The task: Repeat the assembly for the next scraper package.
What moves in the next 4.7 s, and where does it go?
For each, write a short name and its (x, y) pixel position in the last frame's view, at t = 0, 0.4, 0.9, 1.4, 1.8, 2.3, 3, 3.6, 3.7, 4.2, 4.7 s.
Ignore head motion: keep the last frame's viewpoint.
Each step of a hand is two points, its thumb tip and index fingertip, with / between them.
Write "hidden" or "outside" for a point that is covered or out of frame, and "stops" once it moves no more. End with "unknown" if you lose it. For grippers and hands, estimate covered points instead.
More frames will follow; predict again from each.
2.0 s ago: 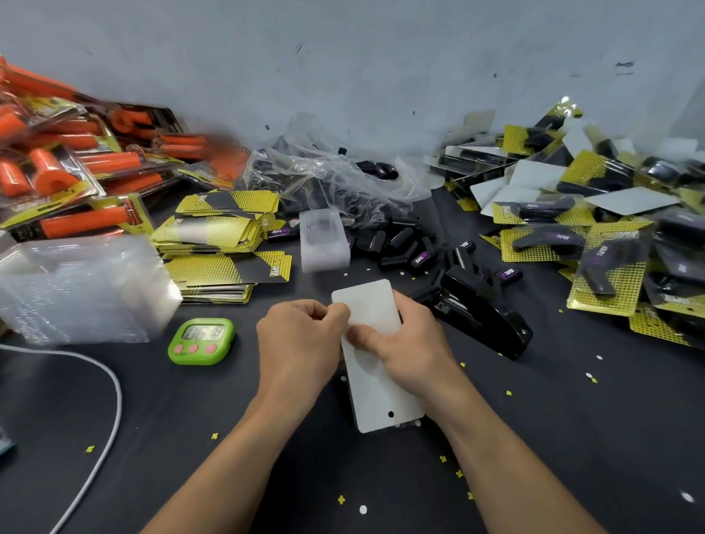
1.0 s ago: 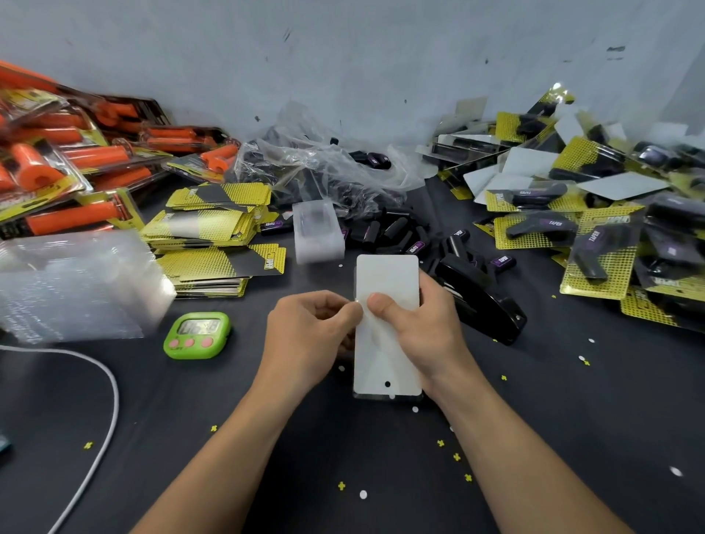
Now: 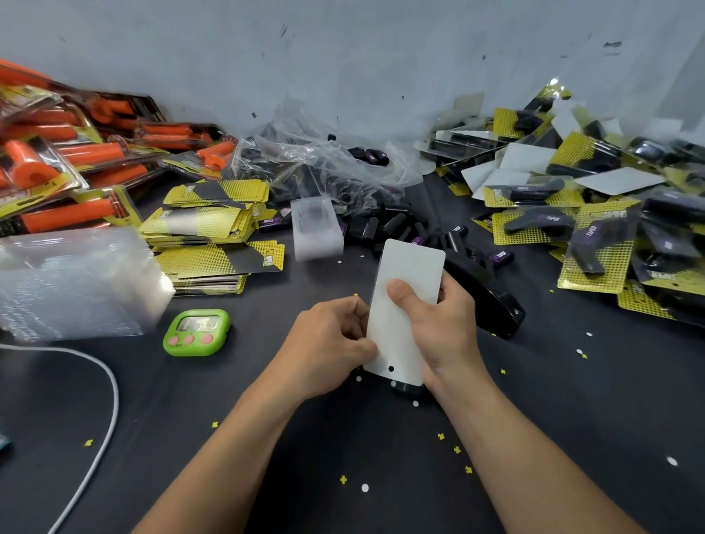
yellow carded blister package: (402, 313) (404, 310) (392, 323) (387, 352) (387, 362) (387, 369) (370, 272) (343, 293) (339, 292) (321, 281) (308, 266)
black stapler: (486, 297) (486, 297) (486, 297) (486, 297) (486, 297) (486, 297) (486, 297) (486, 297) (486, 297) (424, 309) (385, 312)
left hand: (365, 346)/(374, 335) (368, 366)/(377, 330) (359, 354)/(367, 305) (349, 283)/(336, 245) (342, 288)/(352, 273) (336, 293)/(343, 291) (351, 277)/(357, 275) (337, 290)/(341, 273) (333, 289)/(336, 271) (318, 284)/(318, 262) (298, 270)/(300, 241)
right hand: (388, 282)/(400, 273) (388, 282)/(400, 272) (372, 299)/(405, 256) (357, 344)/(357, 308) (346, 344)/(347, 330) (334, 333)/(359, 345) (381, 310)/(397, 304) (368, 330)/(365, 334) (379, 327)/(359, 310) (423, 326)/(424, 306) (357, 343)/(381, 292)

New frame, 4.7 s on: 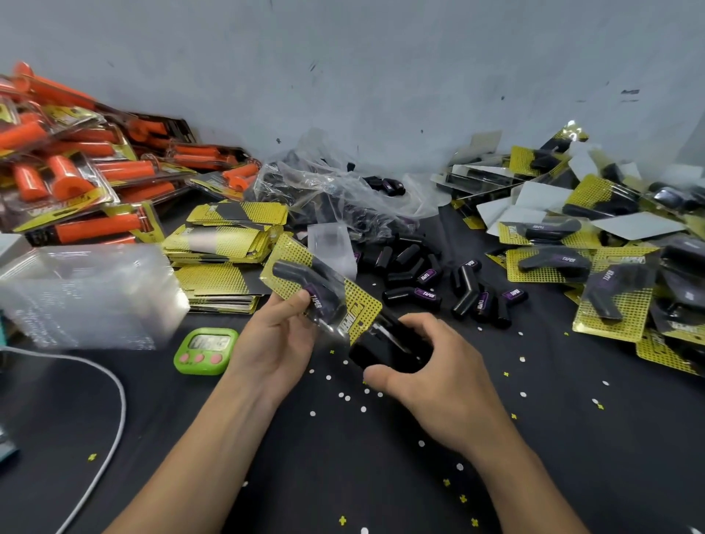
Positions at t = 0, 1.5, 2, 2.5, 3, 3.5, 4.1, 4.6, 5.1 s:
yellow carded blister package: (322, 292) (334, 301) (600, 203) hidden hidden hidden hidden hidden hidden
black stapler: (397, 347) (430, 332) (430, 345) stops
large stack of clear blisters: (95, 297) (95, 297) (95, 297) (95, 297) (48, 285) (89, 298) stops
small stack of clear blisters: (332, 248) (332, 248) (332, 248) (332, 248) (332, 248) (322, 247) (327, 254) (328, 261) (316, 251)
clear plastic blister shell: hidden hidden hidden hidden hidden hidden hidden (336, 235) (341, 299)
left hand: (312, 296)/(316, 267) (326, 301)/(330, 277) (303, 277)/(342, 278) (259, 256)/(269, 244) (152, 260)/(164, 252) (242, 262)/(251, 250) (324, 285)/(318, 255) (309, 262)/(312, 254) (321, 312)/(333, 279)
right hand: (366, 376)/(393, 324) (397, 316)/(413, 288) (494, 237)/(472, 241) (382, 271)/(368, 260) (376, 290)/(382, 298) (348, 277)/(330, 255) (347, 283)/(331, 265) (388, 242)/(363, 226) (439, 262)/(427, 263)

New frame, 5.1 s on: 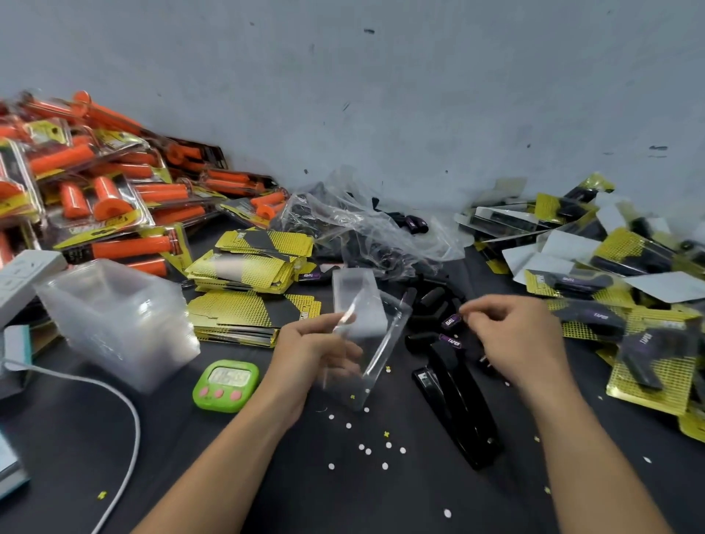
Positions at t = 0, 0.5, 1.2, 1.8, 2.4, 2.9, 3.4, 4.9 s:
clear plastic blister shell: (366, 345) (360, 345) (358, 408) (375, 376) (365, 384) (366, 392) (380, 408) (371, 373)
black angled scraper with purple label: hidden (486, 319) (355, 378) (375, 375) (375, 385) (377, 379) (379, 392) (361, 349)
yellow backing card with white back: hidden hidden hidden hidden (273, 311) (304, 310) (400, 345) (385, 396)
left hand: (344, 356)/(356, 321) (344, 359)/(340, 320) (349, 397)/(375, 368) (342, 392)/(370, 371) (305, 332)/(280, 292) (280, 305)/(296, 306) (358, 347)/(331, 302) (332, 355)/(323, 339)
right hand: (467, 314)/(455, 314) (474, 326)/(485, 303) (368, 395)/(338, 353) (375, 378)/(372, 338) (368, 385)/(369, 394) (375, 375)/(371, 339) (433, 357)/(433, 323) (407, 425)/(401, 435)

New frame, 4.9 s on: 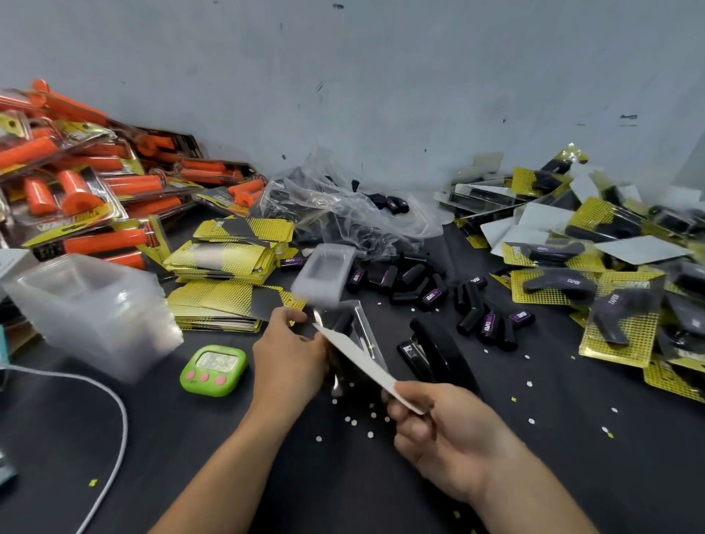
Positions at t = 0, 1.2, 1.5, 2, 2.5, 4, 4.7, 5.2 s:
clear plastic blister shell: (355, 347) (363, 327) (370, 319) (375, 314) (356, 312) (369, 296) (364, 294) (360, 293)
black angled scraper with purple label: (344, 325) (358, 328) (367, 320) (376, 315) (361, 315) hidden hidden hidden
yellow backing card with white back: (369, 368) (386, 403) (389, 397) (386, 383) (378, 391) (384, 366) (378, 364) (376, 362)
left hand: (317, 334)/(308, 319) (338, 337)/(331, 297) (339, 334)/(328, 321) (350, 347)/(340, 318) (334, 359)/(336, 361) (353, 370)/(366, 354) (343, 347)/(352, 360) (351, 368)/(363, 355)
right hand: (391, 393)/(386, 403) (389, 391)/(371, 390) (388, 384)/(377, 391) (383, 356)/(387, 388) (377, 369)/(381, 395) (389, 357)/(382, 380) (376, 386)/(371, 372) (381, 377)/(373, 380)

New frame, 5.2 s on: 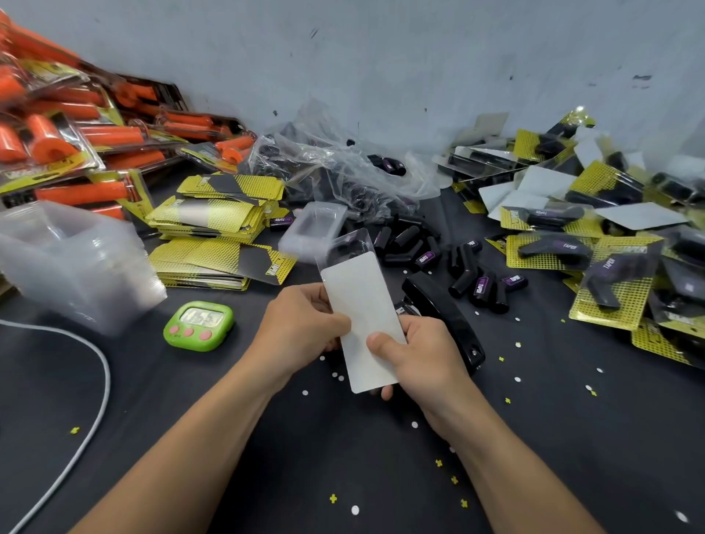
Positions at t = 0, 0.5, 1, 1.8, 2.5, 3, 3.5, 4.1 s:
black stapler: (448, 316) (448, 316) (448, 316) (448, 316) (448, 316) (408, 316) (389, 332) (381, 327)
clear plastic blister shell: (349, 249) (359, 299) (361, 292) (359, 287) (346, 283) (325, 272) (313, 261) (329, 257)
black angled scraper with purple label: hidden hidden hidden (364, 287) (346, 276) (328, 268) (313, 256) (328, 258)
yellow backing card with white back: (365, 322) (364, 302) (362, 292) (349, 286) (344, 283) (324, 271) (313, 260) (329, 256)
left hand: (339, 327)/(352, 314) (348, 323)/(361, 296) (339, 315)/(353, 300) (368, 291)/(363, 292) (345, 314)/(345, 280) (332, 303)/(334, 272) (322, 288)/(318, 260) (335, 295)/(343, 258)
right hand: (370, 336)/(362, 338) (370, 315)/(369, 347) (373, 338)/(362, 342) (355, 354)/(359, 350) (367, 330)/(368, 320) (416, 297)/(414, 302) (358, 335)/(394, 315) (355, 326)/(373, 319)

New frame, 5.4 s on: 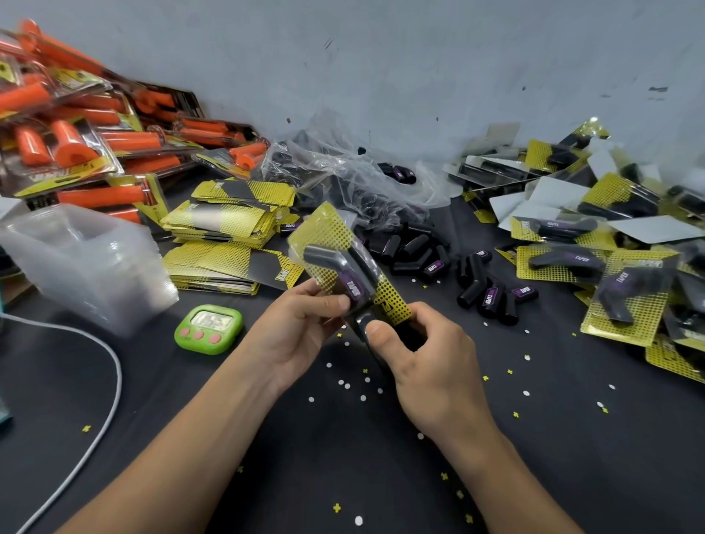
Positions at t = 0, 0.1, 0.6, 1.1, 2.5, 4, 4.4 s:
black stapler: (394, 335) (396, 335) (426, 344) hidden (441, 331) stops
small stack of clear blisters: (346, 220) (346, 220) (346, 220) (346, 220) (346, 220) (333, 239) (337, 246)
clear plastic blister shell: (348, 271) (350, 270) (333, 272) (373, 287) hidden hidden hidden
black angled scraper with purple label: (345, 271) (346, 270) (332, 263) (372, 271) hidden hidden hidden
yellow backing card with white back: (348, 270) (350, 269) (333, 272) (374, 288) hidden hidden hidden
yellow backing card with white back: hidden hidden hidden hidden (324, 261) (352, 318) (355, 319)
clear plastic blister shell: hidden hidden hidden hidden hidden (325, 230) (338, 220)
left hand: (353, 311)/(360, 282) (355, 308)/(362, 280) (333, 288)/(328, 279) (345, 265)/(365, 271) (299, 252)/(310, 251) (329, 251)/(321, 234) (313, 217)/(321, 218)
right hand: (371, 319)/(388, 333) (373, 317)/(391, 334) (424, 296)/(429, 293) (378, 321)/(377, 332) (355, 335)/(364, 280) (343, 360)/(334, 324) (338, 350)/(336, 316)

